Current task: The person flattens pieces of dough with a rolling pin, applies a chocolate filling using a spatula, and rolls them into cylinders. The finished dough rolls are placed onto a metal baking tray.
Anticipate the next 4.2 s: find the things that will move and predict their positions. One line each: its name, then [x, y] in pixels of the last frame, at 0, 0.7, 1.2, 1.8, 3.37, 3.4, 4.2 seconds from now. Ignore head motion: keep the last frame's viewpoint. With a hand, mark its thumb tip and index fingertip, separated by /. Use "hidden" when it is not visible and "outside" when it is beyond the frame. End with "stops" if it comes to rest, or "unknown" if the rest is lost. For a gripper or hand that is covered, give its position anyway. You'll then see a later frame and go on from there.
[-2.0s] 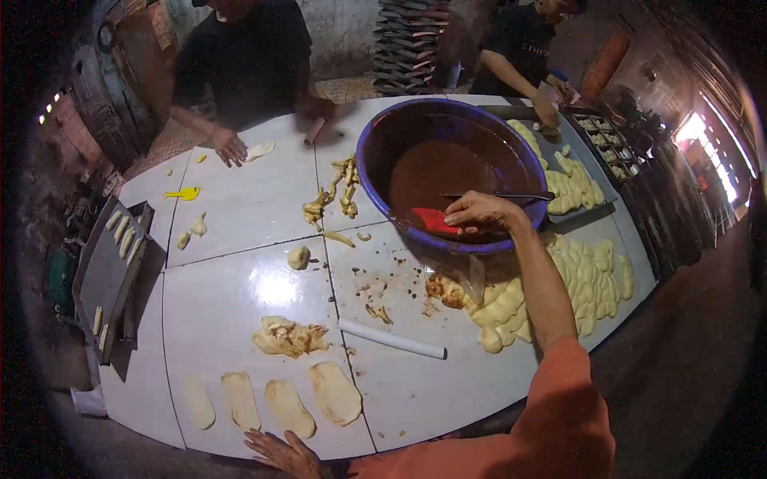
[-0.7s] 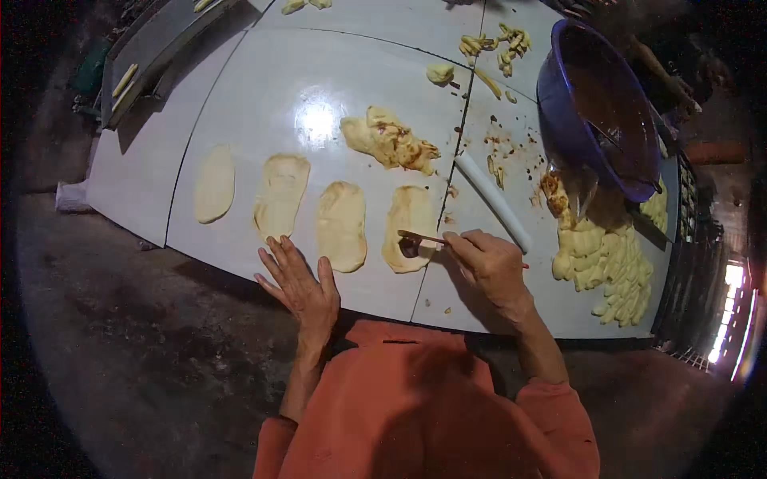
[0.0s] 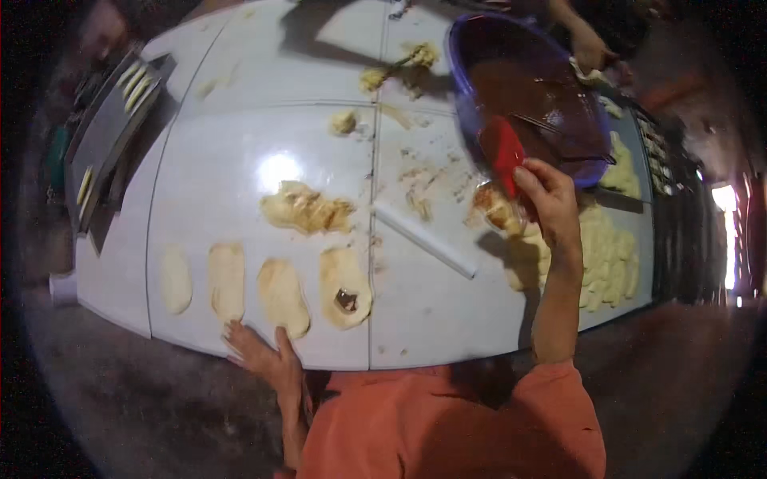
red spatula: [513, 170] [521, 147] [501, 147] [318, 292] [499, 138] [501, 138] [516, 142]
right hand: [515, 167]/[509, 166] [523, 143]/[528, 152] [509, 141]/[508, 152] [334, 299]/[326, 290] [506, 134]/[509, 128] [504, 135]/[507, 130] [517, 136]/[515, 143]

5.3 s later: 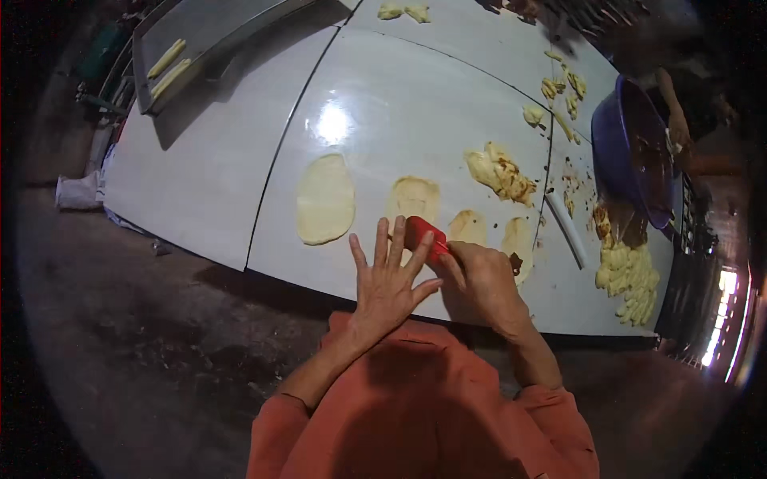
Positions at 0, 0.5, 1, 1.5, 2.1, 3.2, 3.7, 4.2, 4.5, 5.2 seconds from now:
red spatula: [437, 244] [447, 241] [506, 220] [640, 181] [639, 182] [346, 213] [362, 213] [354, 216] [367, 217] [654, 208]
left hand: [439, 283]/[430, 232] [415, 289]/[403, 240] [402, 295]/[395, 250] [371, 300]/[353, 263] [364, 295]/[345, 262] [358, 270]/[330, 219] [363, 259]/[342, 206] [356, 265]/[334, 216] [341, 268]/[321, 223] [296, 258]/[296, 232]
right hand: [445, 252]/[454, 253] [455, 250]/[458, 242] [511, 225]/[505, 221] [634, 179]/[635, 178] [628, 182]/[626, 190] [371, 220]/[375, 211] [389, 222]/[398, 220] [375, 223]/[383, 223] [381, 223]/[387, 217] [643, 220]/[647, 216]

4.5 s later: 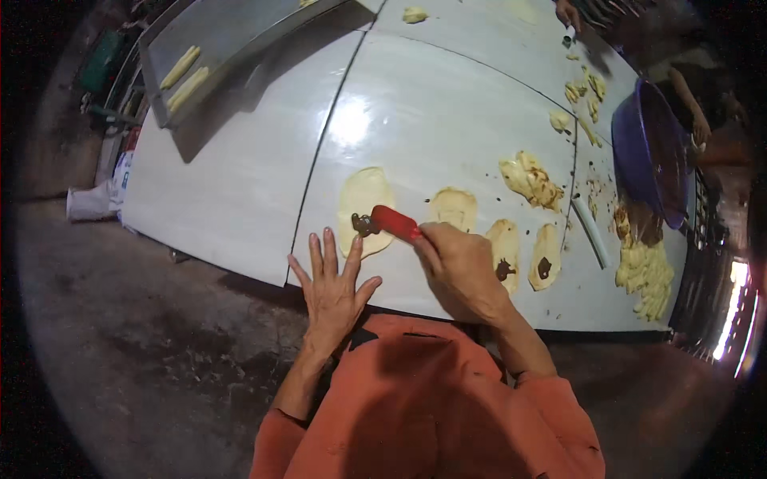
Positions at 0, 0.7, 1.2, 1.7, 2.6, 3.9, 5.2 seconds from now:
red spatula: [410, 231] [665, 209] [649, 166] [672, 221] [622, 221] stops
banana strip: hidden hidden hidden hidden hidden [566, 110] [535, 273]
left hand: [378, 277]/[357, 234] [331, 268]/[330, 242] [327, 266]/[326, 241] [322, 275]/[328, 249] [323, 285]/[311, 257] [326, 284]/[319, 256] [519, 288]/[526, 280]
right hand: [422, 235]/[425, 228] [660, 220]/[663, 216] [648, 173]/[648, 176] [666, 229]/[669, 226] [561, 106]/[566, 105] [575, 113]/[576, 107] [543, 285]/[547, 275]

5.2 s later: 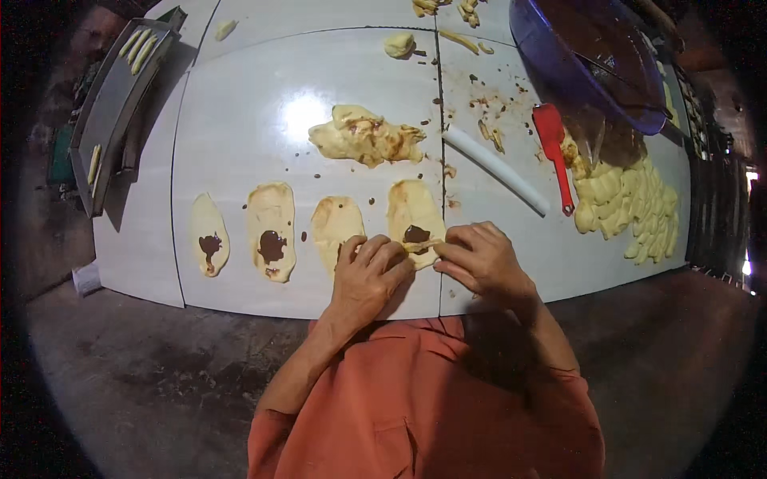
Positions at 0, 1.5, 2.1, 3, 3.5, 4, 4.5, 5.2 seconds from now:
flattened dough piece: [416, 223] [413, 210] [414, 210] [408, 199] [408, 192] [408, 185] [411, 190] [426, 223]
white rolling pin: [496, 169] [496, 169] [496, 169] [496, 169] [496, 169] [496, 169] [496, 169] [526, 147]
left hand: [405, 269]/[409, 258] [394, 240]/[393, 225] [415, 238]/[403, 184] [391, 226]/[394, 208] [385, 214]/[388, 196] [382, 196]/[386, 176] [394, 201]/[392, 179] [351, 234]/[350, 205]
right hand: [439, 259]/[440, 245] [438, 226]/[446, 214] [424, 239]/[423, 185] [434, 221]/[435, 206] [432, 209]/[432, 188] [431, 191]/[425, 168] [434, 196]/[429, 180] [518, 167]/[533, 145]

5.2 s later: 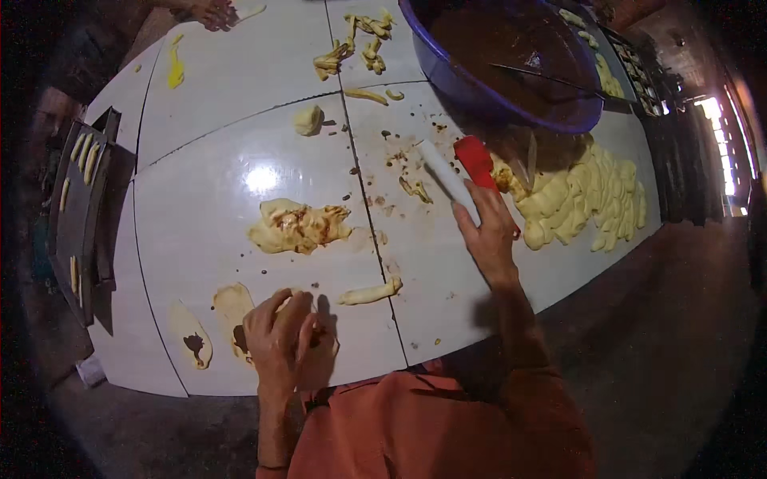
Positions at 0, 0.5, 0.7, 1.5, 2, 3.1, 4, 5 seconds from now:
white rolling pin: [454, 187] [472, 190] stops
banana strip: [415, 189] [411, 187] [408, 188] [359, 237] [308, 339] [313, 334] [326, 331] [321, 337]
left hand: [307, 315]/[298, 293] [274, 346]/[264, 330] [272, 350]/[261, 335] [257, 353]/[247, 338] [301, 352]/[291, 336] [313, 345]/[304, 326] [312, 343]/[305, 334] [313, 341]/[308, 333]
right hand: [452, 208]/[462, 181] [416, 195]/[425, 182] [421, 189]/[426, 184] [370, 237]/[380, 237] [324, 340]/[322, 328] [335, 331]/[332, 324] [339, 338]/[346, 332] [336, 337]/[331, 328]

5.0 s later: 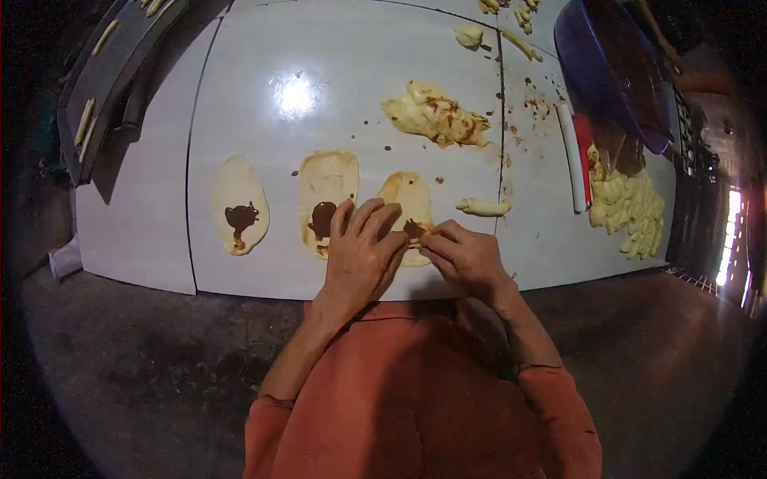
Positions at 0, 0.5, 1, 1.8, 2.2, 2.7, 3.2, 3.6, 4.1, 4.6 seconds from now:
flattened dough piece: [406, 217] [406, 219] [405, 210] [403, 204] [405, 201] [408, 202] [406, 195] [404, 192] [403, 185] [405, 166]
left hand: [402, 244]/[401, 234] [399, 266]/[398, 256] [374, 232]/[371, 221] [388, 234]/[382, 222] [376, 233]/[387, 217] [406, 233]/[384, 171] [382, 224]/[387, 211] [380, 215]/[386, 194] [387, 195]/[389, 174] [383, 179]/[386, 157]
right hand: [425, 247]/[424, 236] [437, 261]/[435, 249] [439, 226]/[439, 214] [432, 214]/[439, 208] [428, 230]/[435, 210] [418, 237]/[423, 168] [434, 218]/[435, 199] [431, 207]/[431, 182] [430, 193]/[423, 168] [427, 177]/[423, 151]

